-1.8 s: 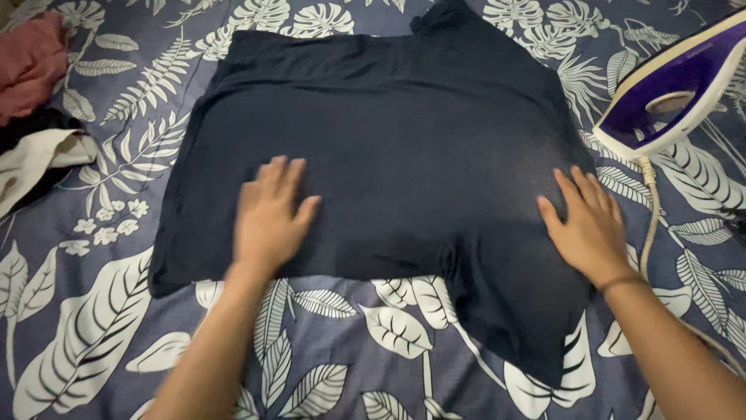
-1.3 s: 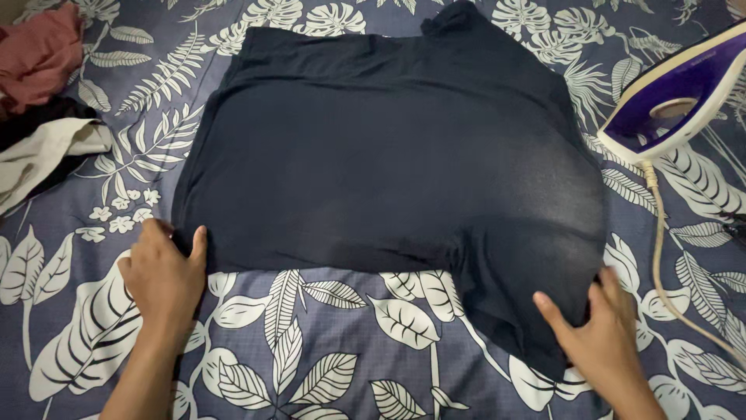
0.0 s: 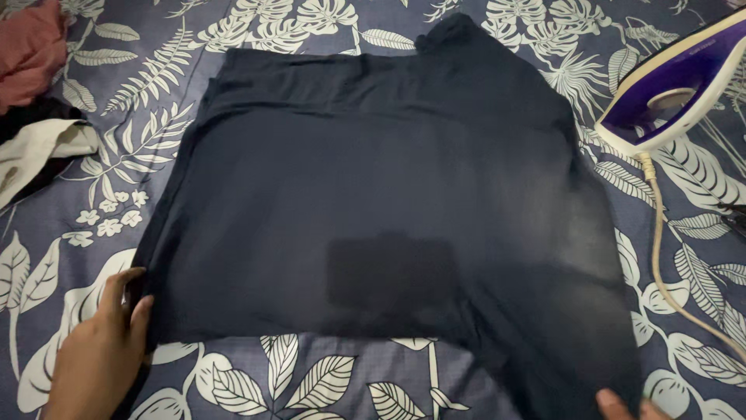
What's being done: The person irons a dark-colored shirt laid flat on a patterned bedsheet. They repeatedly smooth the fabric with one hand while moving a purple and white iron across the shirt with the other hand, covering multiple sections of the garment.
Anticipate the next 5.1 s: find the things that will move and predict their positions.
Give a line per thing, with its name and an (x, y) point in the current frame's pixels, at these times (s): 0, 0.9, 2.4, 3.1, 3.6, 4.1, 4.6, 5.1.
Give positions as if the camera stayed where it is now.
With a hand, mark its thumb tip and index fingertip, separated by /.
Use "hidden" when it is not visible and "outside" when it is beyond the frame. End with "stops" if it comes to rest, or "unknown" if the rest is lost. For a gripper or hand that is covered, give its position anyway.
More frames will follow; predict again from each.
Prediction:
dark navy T-shirt: (385, 198) (358, 185) stops
purple and white iron: (671, 91) (671, 91) (627, 69) (559, 185) (560, 163) (557, 195) (541, 188) (532, 154)
right hand: (629, 341)/(625, 344) (561, 152)/(578, 124) (631, 87)/(658, 79) (530, 153)/(562, 151) (533, 126)/(567, 135) (533, 187)/(554, 172) (512, 155)/(534, 152) (509, 119)/(533, 125)

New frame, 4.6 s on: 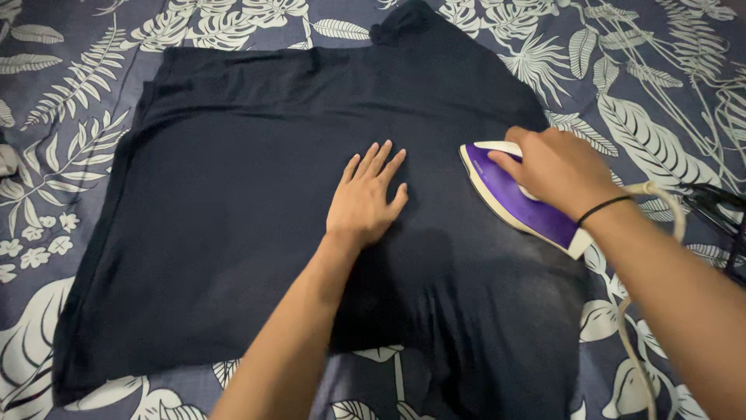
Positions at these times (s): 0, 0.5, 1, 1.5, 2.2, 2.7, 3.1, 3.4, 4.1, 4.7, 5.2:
purple and white iron: (530, 195) (519, 157) (488, 201) (474, 169) (469, 204) (457, 177) (460, 155) (455, 202) (439, 160) (449, 177) (441, 188)
left hand: (404, 188)/(399, 149) (399, 186)/(393, 149) (395, 184)/(389, 149) (394, 185)/(388, 151) (388, 182)/(379, 146) (388, 183)/(380, 147) (385, 184)/(376, 142) (372, 182)/(369, 138) (381, 182)/(372, 143) (325, 179)/(316, 137) (121, 143)/(101, 122)
right hand: (493, 156)/(514, 151) (486, 117)/(509, 121) (444, 175)/(470, 173) (442, 135)/(477, 129) (422, 181)/(452, 179) (420, 147)/(455, 139) (420, 124)/(458, 123) (407, 182)/(438, 180) (401, 131)/(437, 120) (400, 155)/(430, 150) (397, 172)/(435, 160)

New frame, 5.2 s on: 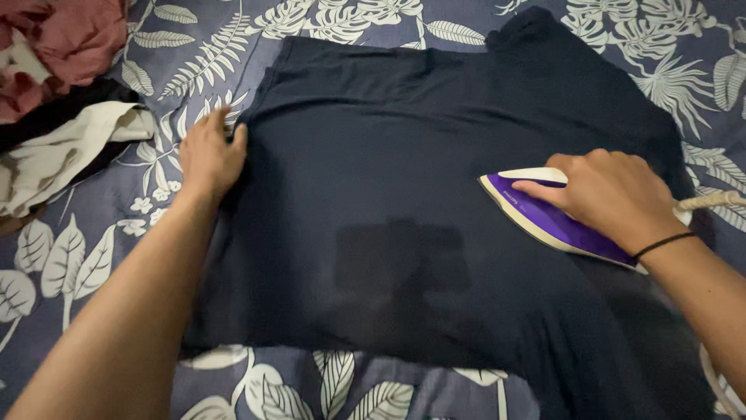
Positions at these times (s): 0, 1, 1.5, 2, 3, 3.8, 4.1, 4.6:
purple and white iron: (563, 216) (537, 153) (552, 203) (528, 159) (503, 204) (502, 185) (501, 212) (476, 175)
left hand: (245, 130)/(230, 109) (325, 99)/(324, 79) (423, 95)/(429, 86) (435, 75)/(435, 54) (426, 180)/(419, 143) stops
right hand: (516, 192)/(555, 185) (502, 116)/(542, 119) (503, 181)/(535, 177) (492, 128)/(529, 126) (462, 180)/(496, 166) (458, 158)/(486, 150) (456, 173)/(490, 173) (443, 141)/(475, 133)

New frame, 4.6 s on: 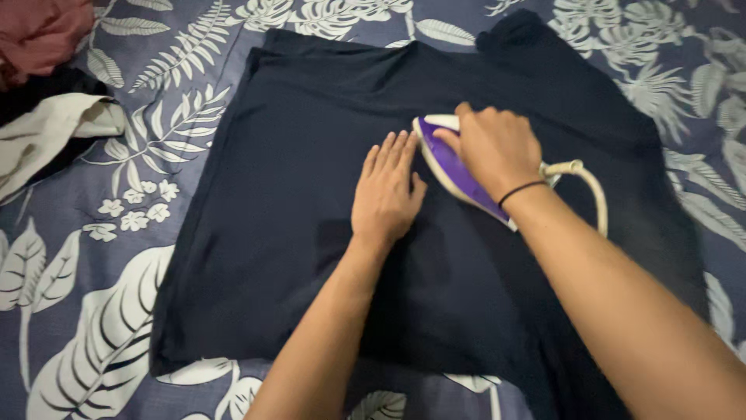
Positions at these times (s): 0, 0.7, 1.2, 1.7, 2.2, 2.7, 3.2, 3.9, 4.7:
purple and white iron: (471, 168) (480, 178) (490, 176) (480, 170) (469, 155) (469, 184) (454, 131) (455, 172) (441, 132)
left hand: (415, 175)/(411, 130) (412, 175)/(402, 126) (412, 181)/(402, 134) (398, 164)/(388, 125) (390, 165)/(383, 125) (384, 174)/(373, 133) (380, 173)/(371, 135) (370, 170)/(359, 131) (366, 171)/(359, 135)
right hand: (437, 133)/(469, 125) (443, 154)/(466, 148) (465, 157)/(492, 134) (449, 142)/(480, 130) (437, 123)/(466, 126) (433, 166)/(461, 152) (425, 103)/(460, 96) (417, 154)/(454, 141) (408, 105)/(445, 105)

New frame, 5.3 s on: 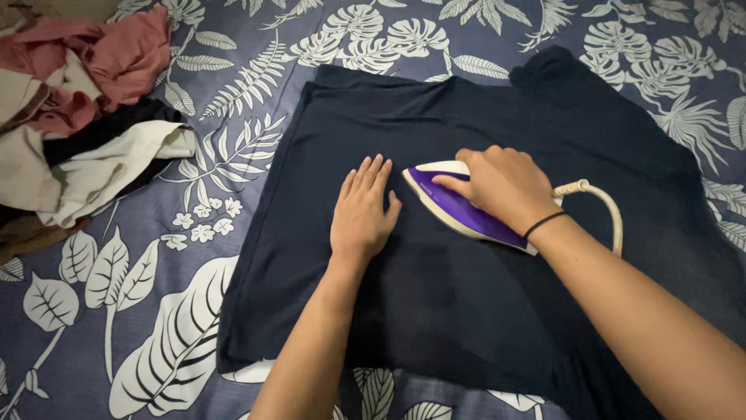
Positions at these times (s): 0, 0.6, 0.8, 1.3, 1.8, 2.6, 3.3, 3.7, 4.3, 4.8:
purple and white iron: (471, 203) (458, 157) (463, 169) (460, 195) (454, 153) (445, 202) (405, 148) (394, 178) (353, 186) (376, 147)
left hand: (393, 194)/(384, 160) (396, 197)/(389, 160) (395, 198)/(385, 151) (398, 198)/(385, 152) (401, 199)/(388, 163) (308, 192)/(291, 150) (293, 193)/(285, 156) (289, 194)/(291, 164) (289, 196)/(282, 158) (296, 200)/(295, 163)
right hand: (434, 181)/(463, 169) (429, 129)/(462, 127) (427, 145)/(458, 144) (422, 180)/(450, 163) (425, 125)/(457, 119) (404, 186)/(432, 184) (374, 122)/(411, 120) (352, 162)/(384, 157) (317, 172)/(346, 155) (343, 122)/(374, 115)

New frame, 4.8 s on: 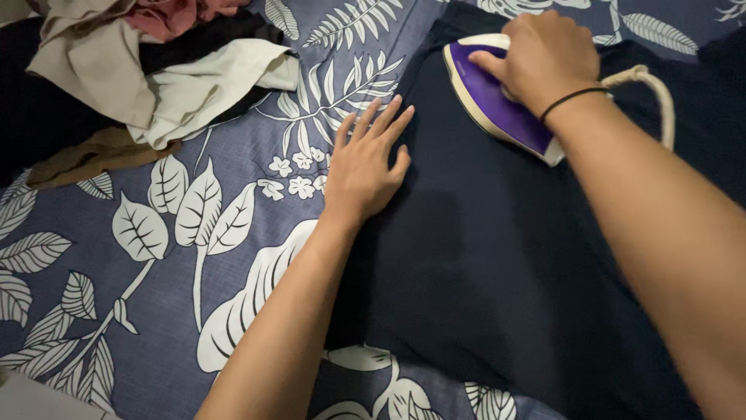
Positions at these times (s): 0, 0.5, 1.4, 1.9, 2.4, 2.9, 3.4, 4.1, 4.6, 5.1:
purple and white iron: (507, 99) (578, 135) (641, 163) (660, 269) (650, 224) (657, 157) (668, 207) (706, 275) (723, 264) (694, 174)
left hand: (403, 151)/(409, 106) (401, 147)/(407, 103) (393, 138)/(403, 96) (447, 143)/(462, 104) (540, 173)/(545, 130) (541, 172)/(547, 126) (532, 167)/(539, 124) (529, 180)/(546, 132) (563, 174)/(580, 136) (600, 164)/(608, 116)
right hand: (473, 61)/(514, 56) (526, 114)/(558, 103) (579, 136)/(618, 140) (608, 256)/(642, 242) (607, 189)/(656, 181) (625, 109)/(680, 119) (622, 158)/(671, 163) (640, 216)/(688, 231) (681, 208)/(727, 209) (666, 123)/(716, 126)

